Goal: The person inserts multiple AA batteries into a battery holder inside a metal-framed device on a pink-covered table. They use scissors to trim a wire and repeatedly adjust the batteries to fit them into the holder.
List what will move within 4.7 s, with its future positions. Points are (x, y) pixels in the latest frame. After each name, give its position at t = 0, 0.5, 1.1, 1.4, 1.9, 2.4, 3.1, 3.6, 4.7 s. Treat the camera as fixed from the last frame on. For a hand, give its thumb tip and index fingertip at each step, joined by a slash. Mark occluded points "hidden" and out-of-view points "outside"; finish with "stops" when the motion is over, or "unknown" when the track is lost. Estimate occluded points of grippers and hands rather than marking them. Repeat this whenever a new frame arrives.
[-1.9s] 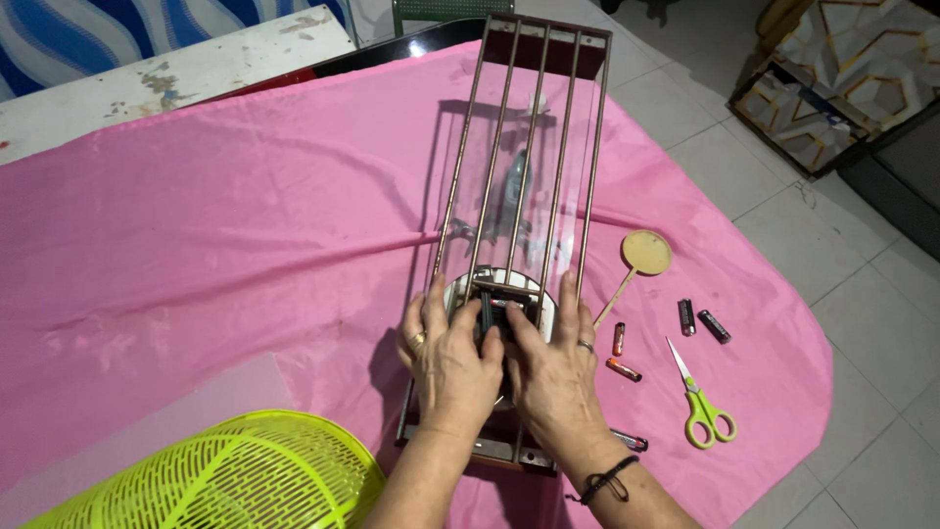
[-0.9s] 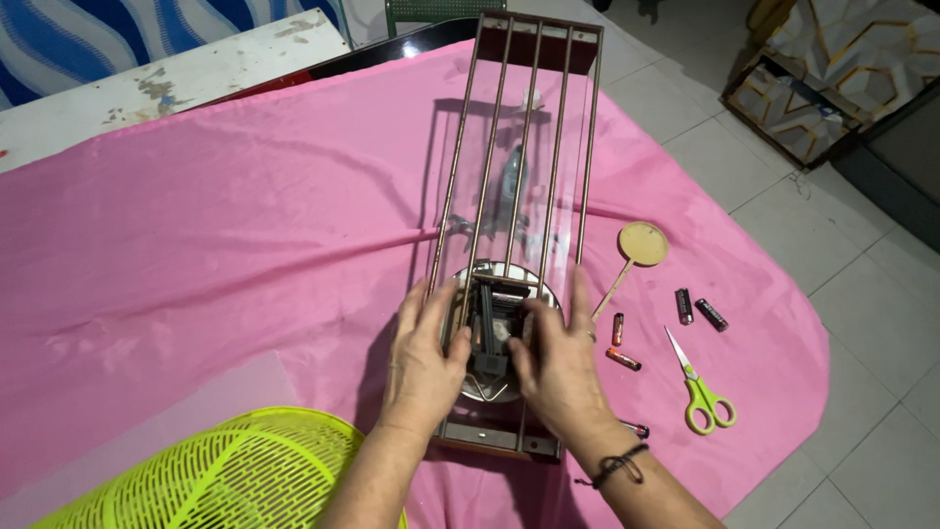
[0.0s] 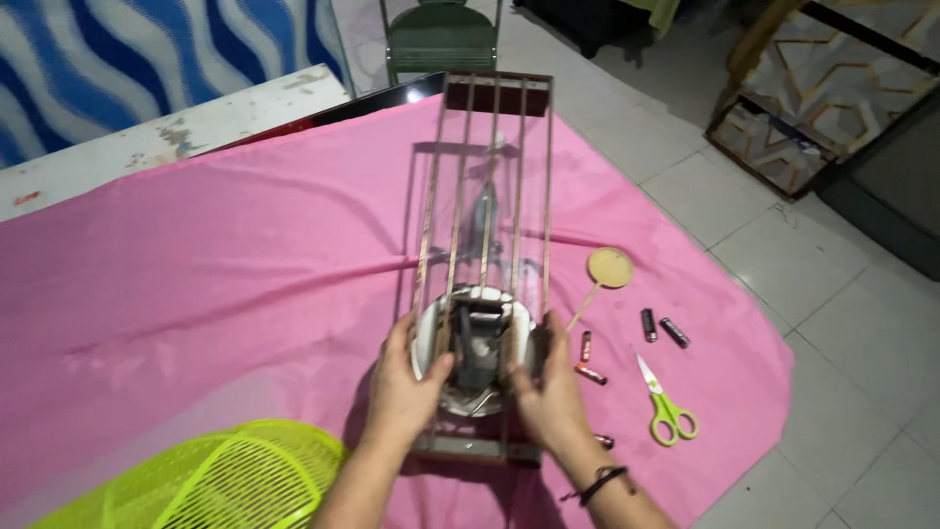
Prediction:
silver and black AA battery: (602, 441) (602, 441) (596, 391) (550, 382) (511, 381) (483, 341) (461, 324) (473, 331) hidden
left hand: (447, 359)/(410, 312) (435, 374)/(390, 323) (442, 391)/(427, 350) (491, 406)/(483, 373) (504, 413)/(502, 402) (452, 371)/(444, 357) (456, 369)/(446, 347) (472, 344)/(419, 291) (480, 346)/(486, 349)
right hand: (512, 361)/(554, 309) (606, 388)/(606, 372) (595, 395)/(597, 372) (566, 378)/(562, 363) (532, 388)/(530, 366) (504, 355)/(501, 332) (500, 337)/(486, 313) (495, 341)/(533, 310) (519, 355)/(552, 312)

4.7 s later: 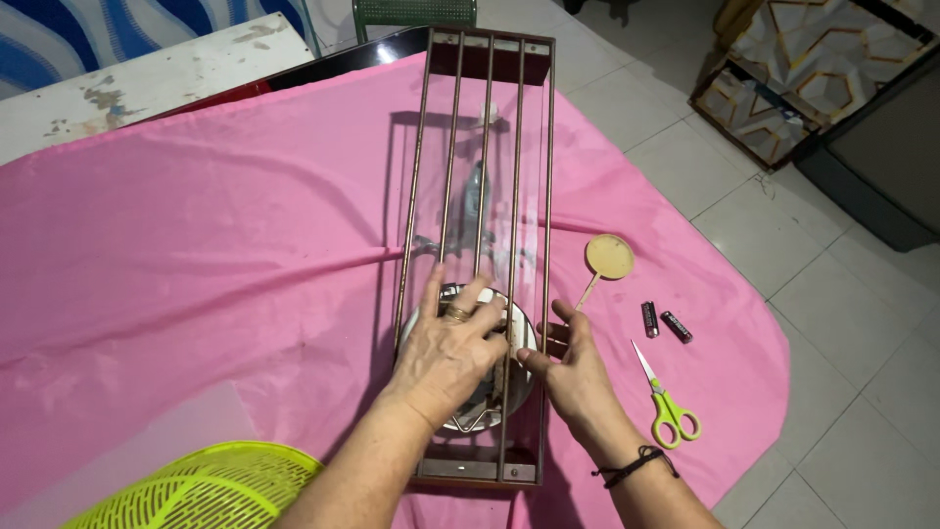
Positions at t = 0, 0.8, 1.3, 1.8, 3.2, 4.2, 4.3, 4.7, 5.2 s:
silver and black AA battery: hidden hidden (480, 328) (485, 331) (508, 307) (564, 312) (563, 315) (551, 310) (504, 327)
left hand: (484, 349)/(490, 351) (487, 319)/(490, 299) (475, 326)/(469, 317) (471, 342)/(469, 329) (480, 347)/(461, 339) (458, 372)/(451, 351) (463, 365)/(453, 342) (452, 369)/(450, 353) (457, 363)/(451, 331)
right hand: (524, 353)/(558, 305) (525, 354)/(551, 312) (524, 356)/(551, 314) (526, 347)/(558, 294) (506, 324)/(519, 313) (563, 324)/(570, 318) (560, 325)/(567, 317) (549, 327)/(559, 309) (509, 332)/(529, 309)

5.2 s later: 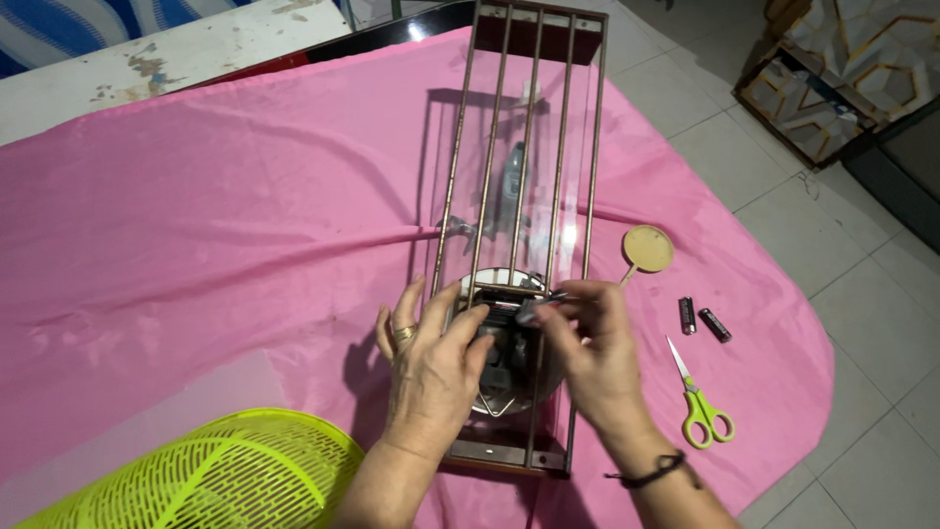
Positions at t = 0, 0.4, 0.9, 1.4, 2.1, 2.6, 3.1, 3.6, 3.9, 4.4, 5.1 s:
silver and black AA battery: (536, 307) (513, 306) hidden hidden (503, 321) stops
left hand: (487, 341)/(483, 308) (492, 321)/(502, 301) (484, 325)/(495, 322) (500, 322)/(513, 319) (492, 338)/(492, 325) (486, 329)/(483, 324) (481, 335)/(483, 326) (469, 323)/(480, 318) (472, 329)/(483, 326) (490, 329)/(488, 321) (482, 325)/(483, 306)
right hand: (542, 313)/(562, 290) (525, 312)/(532, 296) (551, 331)/(562, 301) (557, 334)/(564, 302) (556, 338)/(564, 301) (551, 338)/(567, 298) (558, 339)/(565, 295) (558, 338)/(567, 293) (555, 335)/(565, 300) (545, 335)/(554, 316) (538, 332)/(553, 316)

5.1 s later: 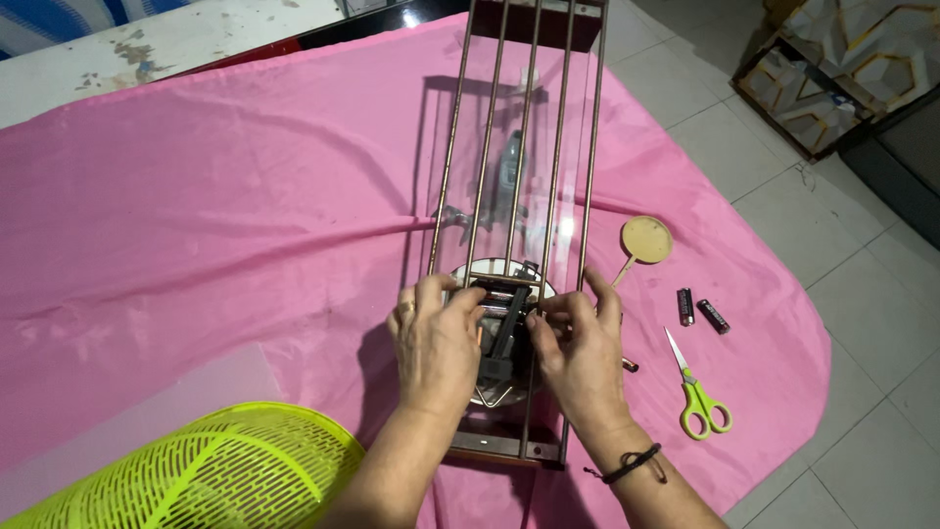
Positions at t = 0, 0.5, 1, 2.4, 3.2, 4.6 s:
left hand: (480, 313)/(481, 294) (473, 335)/(471, 319) (472, 335)/(475, 311) (487, 324)/(499, 306) (490, 320)/(496, 300) (494, 321)/(503, 299)
right hand: (536, 320)/(551, 304) (524, 337)/(525, 324) (527, 345)/(518, 310) (516, 343)/(533, 292) (516, 335)/(517, 305) (521, 349)/(520, 314)

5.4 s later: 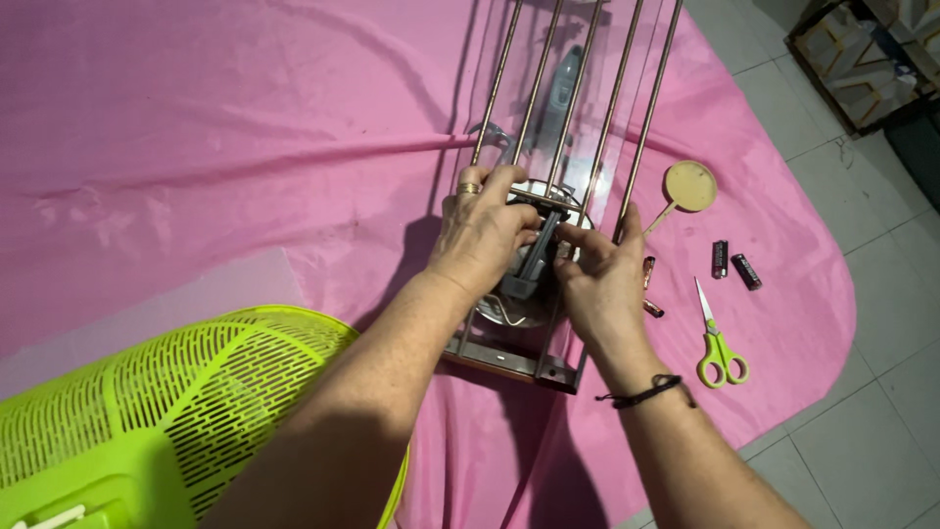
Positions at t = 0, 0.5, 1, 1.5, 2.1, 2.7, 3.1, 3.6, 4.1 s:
silver and black AA battery: hidden hidden hidden hidden hidden (581, 237) (578, 237) (583, 208) (580, 226)
left hand: (532, 242)/(536, 226) (554, 244)/(563, 224) (563, 252)/(562, 227) (563, 246)/(568, 227) (561, 244)/(567, 228) (580, 257)/(570, 238) (581, 258)/(574, 229) (592, 221)/(576, 204) (584, 240)/(566, 220)
right hand: (560, 260)/(639, 209) (599, 255)/(596, 209) (600, 258)/(591, 223) (585, 247)/(611, 193) (581, 247)/(588, 214) (608, 262)/(595, 226) (601, 265)/(589, 229) (643, 245)/(637, 218) (606, 242)/(605, 216)

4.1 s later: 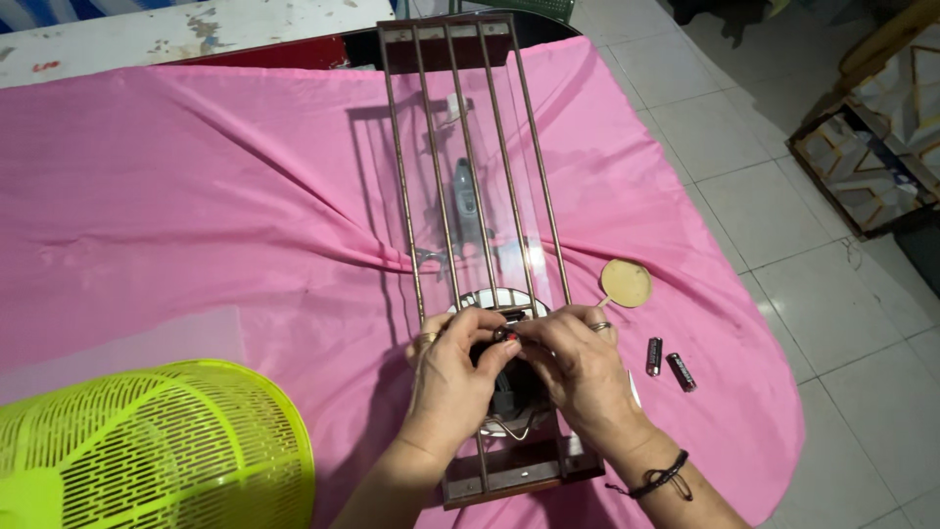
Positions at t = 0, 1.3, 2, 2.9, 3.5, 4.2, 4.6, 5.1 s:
left hand: (510, 348)/(496, 326) (512, 348)/(444, 289) (505, 348)/(446, 278) (532, 345)/(448, 275) (529, 348)/(444, 280) (532, 348)/(441, 284) (524, 345)/(435, 281) (522, 355)/(439, 282)
right hand: (525, 354)/(523, 329) (532, 336)/(565, 298) (519, 337)/(554, 311) (544, 359)/(564, 307) (543, 364)/(562, 308) (536, 366)/(560, 310) (533, 367)/(560, 307) (535, 366)/(577, 300)

